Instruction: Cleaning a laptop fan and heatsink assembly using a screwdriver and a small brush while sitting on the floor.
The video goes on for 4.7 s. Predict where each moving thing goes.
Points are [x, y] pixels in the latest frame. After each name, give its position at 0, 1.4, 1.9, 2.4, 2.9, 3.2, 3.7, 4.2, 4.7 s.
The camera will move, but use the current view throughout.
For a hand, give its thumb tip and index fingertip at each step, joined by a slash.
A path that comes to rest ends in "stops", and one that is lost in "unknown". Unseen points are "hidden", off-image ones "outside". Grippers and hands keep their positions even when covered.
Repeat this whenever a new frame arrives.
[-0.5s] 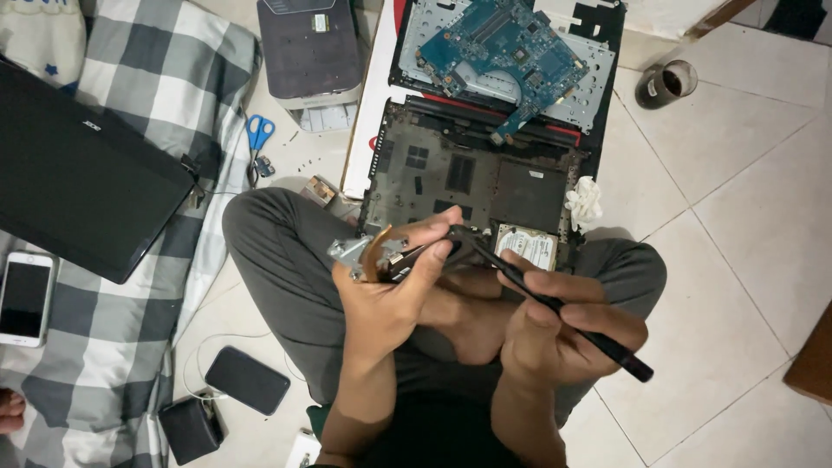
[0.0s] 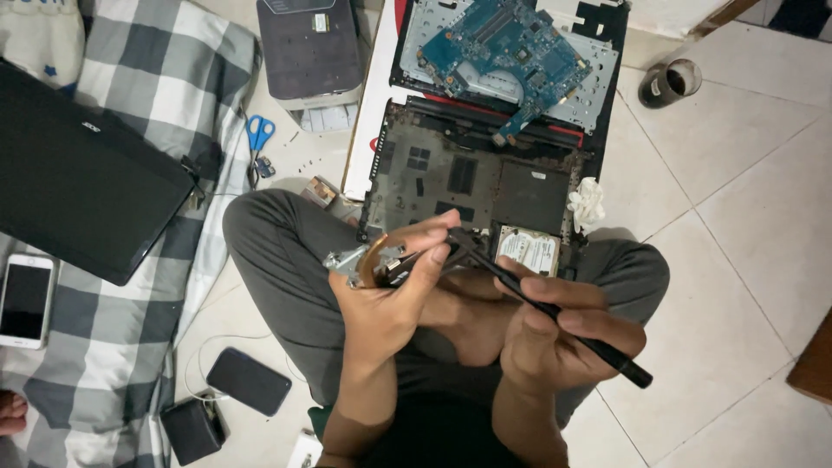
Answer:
laptop fan and heatsink assembly: [387, 263] [356, 255] [365, 271] [357, 304] [357, 310] [357, 304] [370, 290] [371, 293] [367, 304]
thin black-handled brush: [556, 312] [476, 270] [465, 280] [467, 298] [463, 302] [463, 298] [471, 290] stops
left hand: [444, 246]/[444, 234] [400, 232]/[363, 227] [343, 274]/[372, 248] [353, 340]/[368, 281] [362, 325]/[370, 286] [369, 326]/[371, 283] [396, 293]/[378, 268] [401, 273]/[376, 274] [402, 306]/[375, 276]
right hand: [533, 318]/[573, 314] [481, 279]/[476, 261] [488, 287]/[456, 292] [482, 303]/[470, 288] [474, 309]/[473, 289] [467, 306]/[471, 287] [487, 293]/[474, 290] [490, 294]/[503, 326] [482, 297]/[489, 325]

